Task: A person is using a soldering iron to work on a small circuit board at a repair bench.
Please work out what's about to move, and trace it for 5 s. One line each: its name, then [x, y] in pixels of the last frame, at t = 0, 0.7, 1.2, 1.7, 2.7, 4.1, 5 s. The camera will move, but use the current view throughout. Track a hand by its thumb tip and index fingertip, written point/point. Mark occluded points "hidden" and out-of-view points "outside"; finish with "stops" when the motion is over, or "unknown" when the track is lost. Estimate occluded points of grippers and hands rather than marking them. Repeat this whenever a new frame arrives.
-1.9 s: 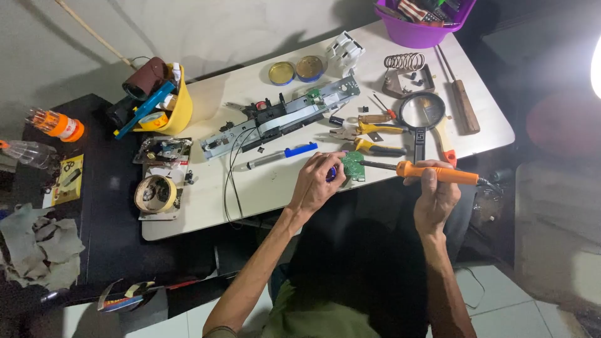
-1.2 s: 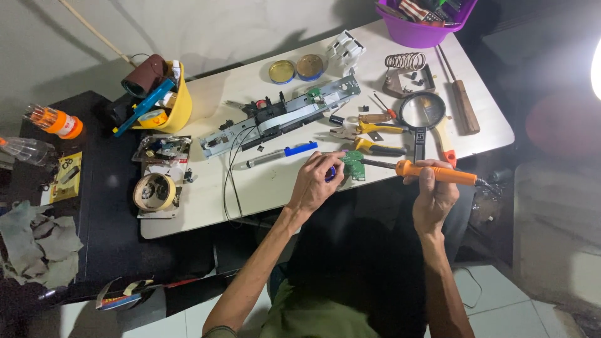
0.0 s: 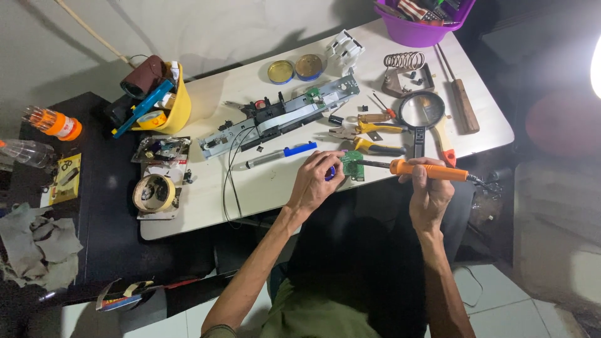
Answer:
orange soldering iron: [419, 170] [419, 170] [419, 170] [420, 171] [418, 170] [416, 171] [404, 202]
right hand: [418, 165]/[409, 161] [419, 165]/[411, 161] [419, 164]/[410, 161] [419, 166]/[409, 162] [417, 165]/[408, 161] [415, 167]/[406, 164] [387, 197]/[400, 194]

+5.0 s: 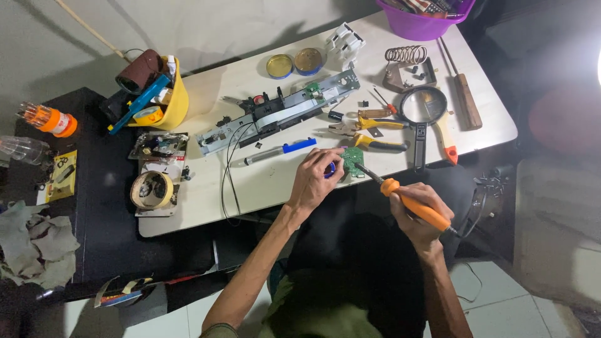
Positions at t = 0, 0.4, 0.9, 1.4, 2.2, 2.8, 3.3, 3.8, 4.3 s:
orange soldering iron: [406, 199] [401, 198] [402, 197] [402, 197] [404, 197] [426, 126] [416, 103] [425, 113] [423, 162]
right hand: [388, 194]/[402, 192] [385, 193]/[395, 191] [387, 191]/[397, 190] [387, 192]/[396, 190] [389, 190]/[397, 189] [429, 115]/[418, 126] [410, 95]/[405, 109] [419, 104]/[413, 114] [413, 155]/[412, 157]

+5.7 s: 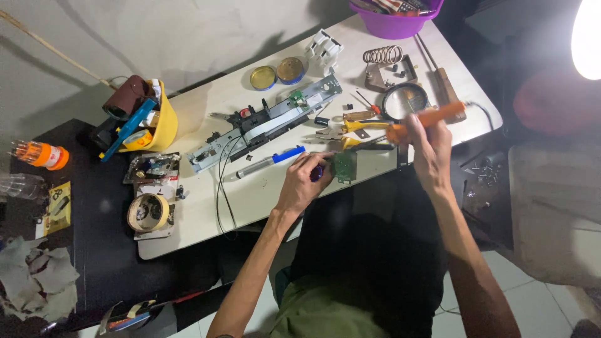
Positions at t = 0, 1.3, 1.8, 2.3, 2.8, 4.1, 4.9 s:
orange soldering iron: [415, 124] [415, 150] [412, 146] [410, 145] [413, 142] [404, 124] [400, 124]
right hand: [411, 114]/[403, 127] [414, 143]/[405, 147] [411, 143]/[405, 148] [407, 141]/[402, 146] [411, 136]/[405, 143] [396, 118]/[392, 125] [391, 117]/[388, 129]

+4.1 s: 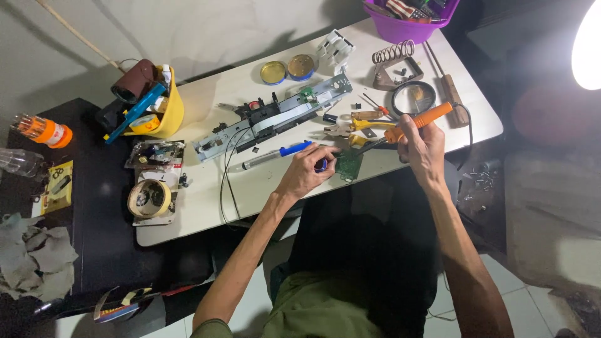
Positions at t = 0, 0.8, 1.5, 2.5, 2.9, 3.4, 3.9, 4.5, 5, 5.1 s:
orange soldering iron: [411, 125] [408, 124] [407, 121] [405, 121] [406, 121] [405, 121] [405, 120] [421, 174] [406, 193] [408, 191]
right hand: [405, 118]/[400, 125] [400, 117]/[396, 129] [399, 115]/[396, 125] [398, 113]/[396, 125] [399, 114]/[396, 126] [398, 113]/[396, 127] [399, 113]/[397, 126] [407, 165]/[410, 161] [395, 185]/[399, 178] [398, 182]/[401, 177]

